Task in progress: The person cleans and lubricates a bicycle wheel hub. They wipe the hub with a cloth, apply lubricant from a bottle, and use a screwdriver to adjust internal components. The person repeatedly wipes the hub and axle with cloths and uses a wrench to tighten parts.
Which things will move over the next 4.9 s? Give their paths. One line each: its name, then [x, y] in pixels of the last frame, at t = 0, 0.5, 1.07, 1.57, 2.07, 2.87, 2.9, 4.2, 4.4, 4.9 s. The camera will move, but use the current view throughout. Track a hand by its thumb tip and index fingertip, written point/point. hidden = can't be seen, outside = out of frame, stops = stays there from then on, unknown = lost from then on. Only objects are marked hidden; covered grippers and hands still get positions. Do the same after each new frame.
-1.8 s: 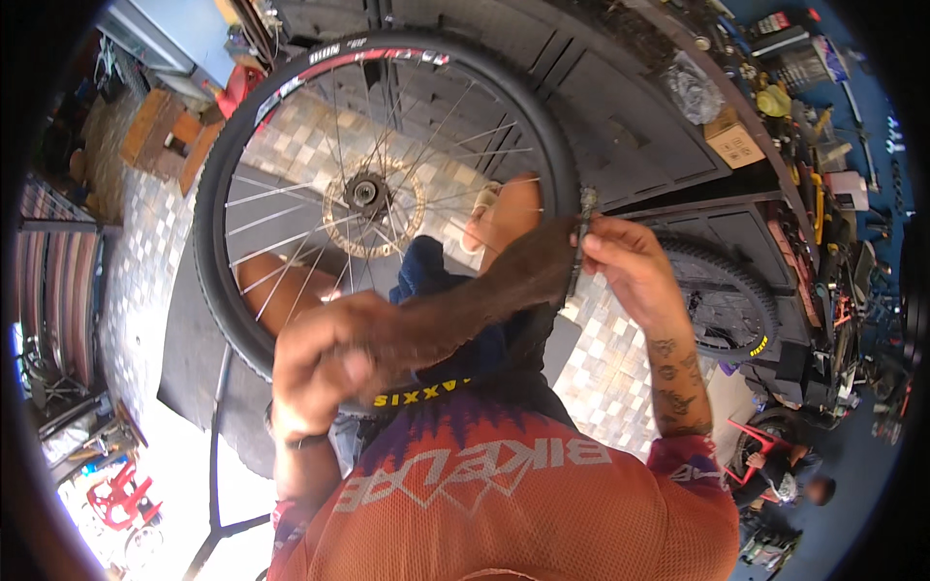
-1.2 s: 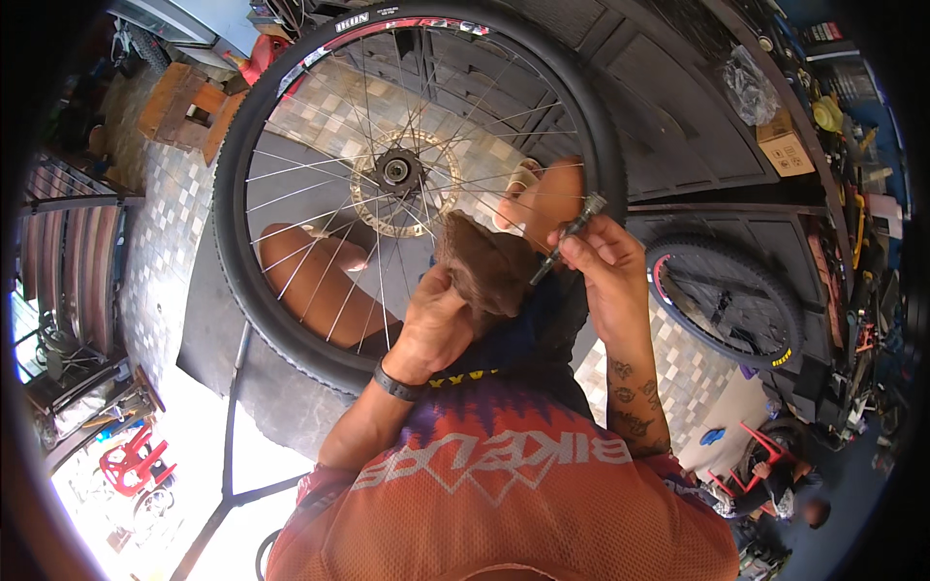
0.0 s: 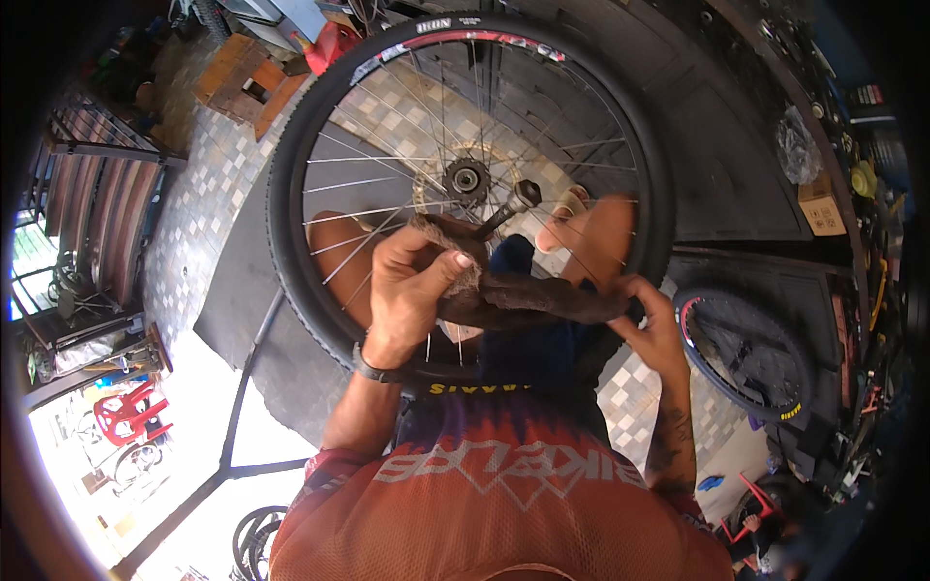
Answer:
brown rag: [501, 295] [587, 298] [589, 294] [583, 265] [573, 301] [583, 293] [587, 290] [596, 249] [583, 245] [594, 249]
metal hub axle: [501, 215] [595, 271] [608, 248] [617, 230] [608, 247] [585, 243] [586, 241] hidden hidden [607, 201]
left hand: [470, 256]/[474, 237] [548, 294]/[549, 281] [573, 295]/[573, 303] [569, 274]/[564, 278] [562, 277]/[583, 302] [548, 262]/[556, 273] [550, 262]/[554, 271] [564, 229]/[573, 240] [536, 204]/[566, 208] [576, 246]/[565, 242]
right hand: [604, 318]/[611, 296] [615, 296]/[598, 266] [627, 261]/[609, 251] [611, 232]/[601, 238] [625, 237]/[596, 222] [617, 273]/[601, 245] [609, 270]/[597, 240] [614, 224]/[611, 217] [620, 228]/[618, 217] [594, 222]/[594, 210]

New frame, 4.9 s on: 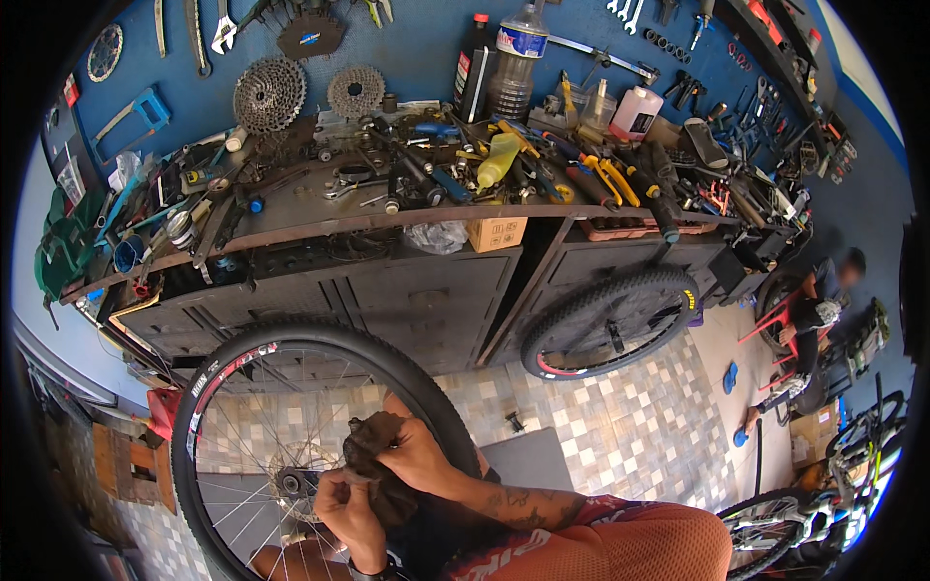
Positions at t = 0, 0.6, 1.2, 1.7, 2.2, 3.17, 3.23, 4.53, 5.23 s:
brown rag: [378, 462] [388, 460] [391, 451] [381, 445] [370, 459] [398, 478] [399, 471] [388, 486] [381, 463]
metal hub axle: [355, 430] [374, 424] [359, 431] [372, 450] [376, 454] [383, 462] [384, 462] [393, 469] [356, 448]
left hand: [365, 472]/[358, 475] [367, 483]/[361, 468] [365, 479]/[362, 475] [361, 488]/[349, 481] [363, 494]/[364, 486] [381, 506]/[396, 506] [380, 502]/[382, 499] [369, 495]/[395, 499] [347, 482]/[376, 483]
right hand: [360, 449]/[355, 441] [376, 440]/[366, 428] [394, 407]/[384, 391] [396, 439]/[387, 418] [395, 446]/[385, 424] [388, 449]/[373, 435] [390, 443]/[376, 429] [383, 448]/[366, 436] [381, 422]/[368, 414]

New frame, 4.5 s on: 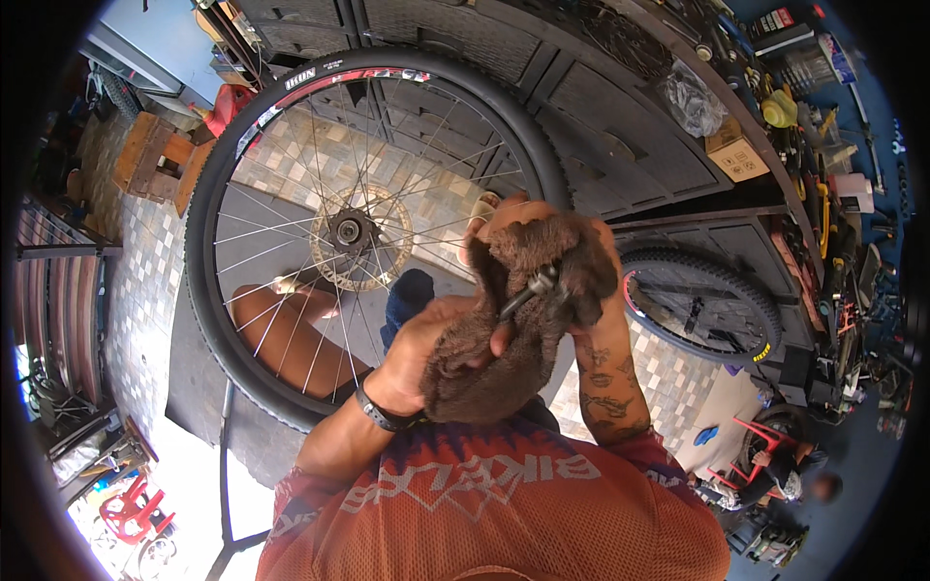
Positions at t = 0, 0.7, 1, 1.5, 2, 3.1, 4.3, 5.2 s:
brown rag: [516, 317] [506, 277] [494, 249] [486, 299] [496, 293] [473, 261] [490, 267] [462, 293]
metal hub axle: [525, 296] [488, 241] [512, 211] [515, 229] [529, 232] [516, 231] [518, 231] [475, 265]
left hand: [473, 310]/[495, 331] [447, 274]/[477, 295] [474, 278]/[471, 302] [457, 278]/[484, 305] [464, 291]/[489, 306] [431, 272]/[424, 251] [468, 297]/[461, 271] [445, 312]/[444, 291]
right hand: [561, 269]/[549, 240] [543, 231]/[530, 211] [496, 243]/[492, 224] [493, 261]/[490, 237] [493, 265]/[486, 245] [495, 251]/[486, 226] [495, 262]/[494, 232] [494, 271]/[485, 268]

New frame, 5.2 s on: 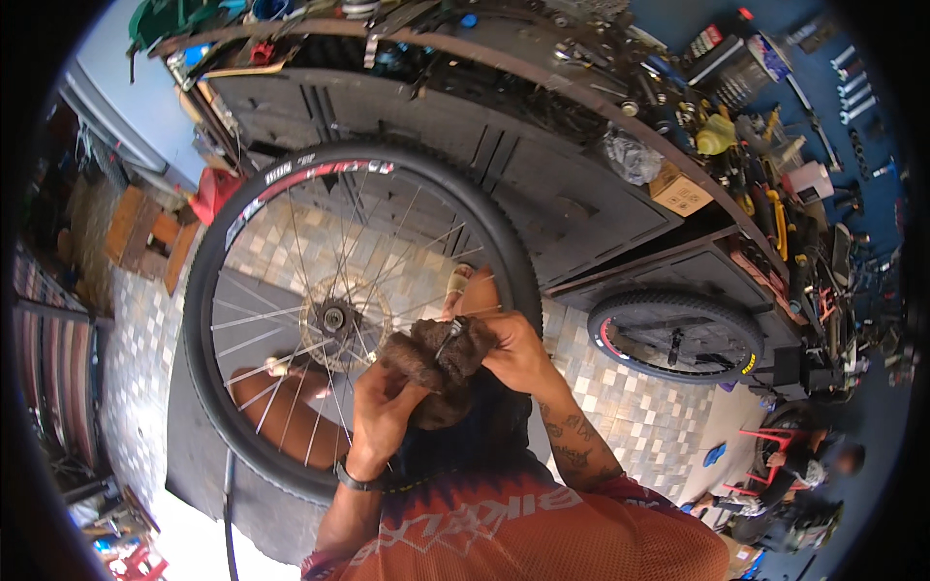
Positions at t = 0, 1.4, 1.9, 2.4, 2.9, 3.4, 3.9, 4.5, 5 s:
brown rag: [440, 366] [465, 358] [458, 351] [463, 370] [436, 362] [417, 370] [431, 327] [444, 306] [444, 348]
metal hub axle: [449, 340] [441, 304] [453, 309] [454, 322] [442, 330] [429, 338] hidden hidden [428, 286]
left hand: [427, 384]/[424, 366] [418, 355]/[442, 346] [439, 357]/[442, 368] [430, 370]/[454, 364] [410, 387]/[405, 384] [395, 358]/[406, 375] [407, 368]/[419, 347] [422, 351]/[419, 341] [414, 343]/[420, 355]
right hand: [467, 343]/[458, 341] [478, 290]/[463, 277] [462, 314]/[453, 293] [471, 308]/[461, 283] [469, 363]/[475, 326] [461, 353]/[461, 311] [471, 309]/[476, 294] [467, 310]/[458, 284] [508, 298]/[497, 277]

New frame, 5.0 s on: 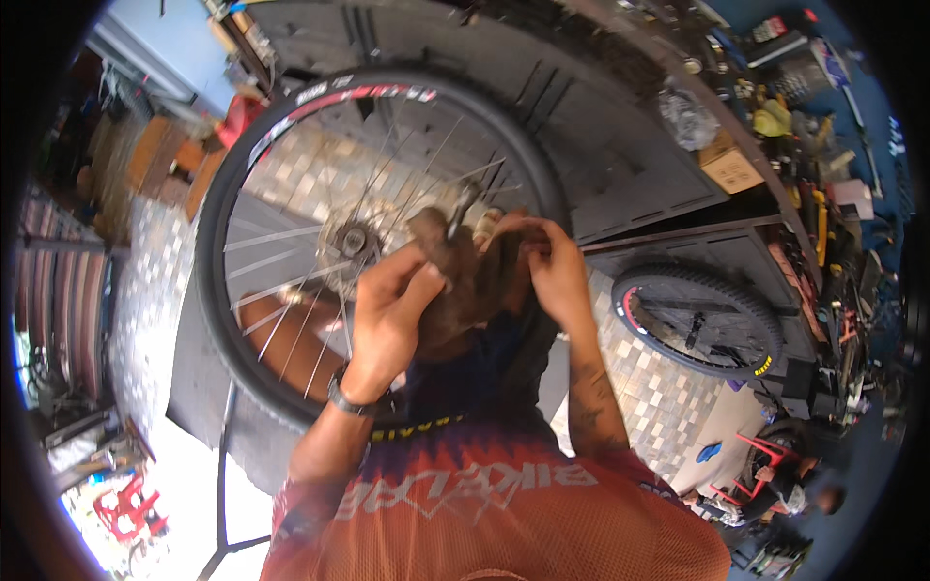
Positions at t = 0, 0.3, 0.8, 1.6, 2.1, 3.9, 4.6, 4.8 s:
brown rag: [468, 283] [564, 275] hidden hidden hidden hidden hidden hidden
metal hub axle: [461, 211] [589, 269] [720, 342] [520, 389] [479, 354] [325, 246] [351, 250] [364, 255]
dark blue cloth: [453, 378] [453, 378] [453, 378] [339, 380] [356, 351] [373, 312] [409, 318] [380, 303]
left hand: [438, 270]/[443, 285] [555, 287]/[548, 284] [765, 235]/[756, 212] [274, 421]/[273, 385] [282, 390]/[306, 345] [322, 311]/[319, 284] [337, 329]/[335, 307] [365, 326]/[367, 305]
right hand: [541, 241]/[533, 218] [609, 256]/[582, 237] [740, 345]/[728, 323] [507, 361]/[486, 362] [485, 342]/[468, 345] [486, 297]/[446, 284] [457, 299]/[442, 269] [394, 260]/[392, 243]

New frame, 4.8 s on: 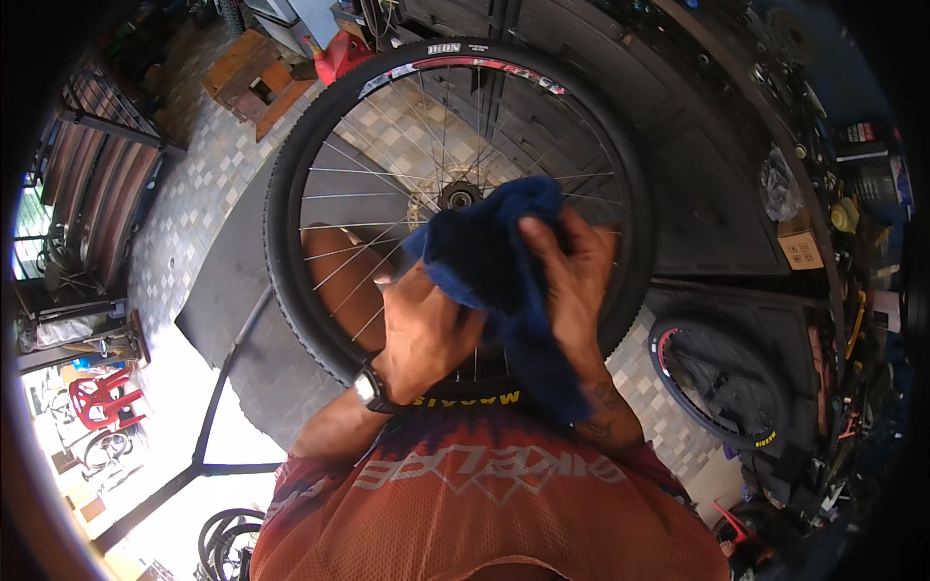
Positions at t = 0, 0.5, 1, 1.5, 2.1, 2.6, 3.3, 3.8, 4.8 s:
metal hub axle: [491, 218] [515, 238] [535, 257] [523, 276] hidden hidden hidden [555, 282] [535, 252]
dark blue cloth: [501, 269] [500, 289] [512, 313] [502, 290] [521, 273] [519, 287] [534, 315] [520, 295] [513, 277]
left hand: [467, 287]/[478, 267] [486, 292]/[494, 270] [481, 301]/[498, 277] [478, 309]/[500, 285] [488, 328]/[503, 301] [497, 330]/[505, 304] [497, 332]/[512, 319] [489, 298]/[494, 286] [476, 234]/[487, 218]
right hand: [524, 233]/[520, 216] [511, 250]/[515, 221] [548, 247]/[532, 229] [541, 262]/[548, 252] [579, 222]/[576, 234] [564, 275]/[564, 248] [547, 296]/[560, 272] [596, 283]/[608, 277] [571, 293]/[556, 289]

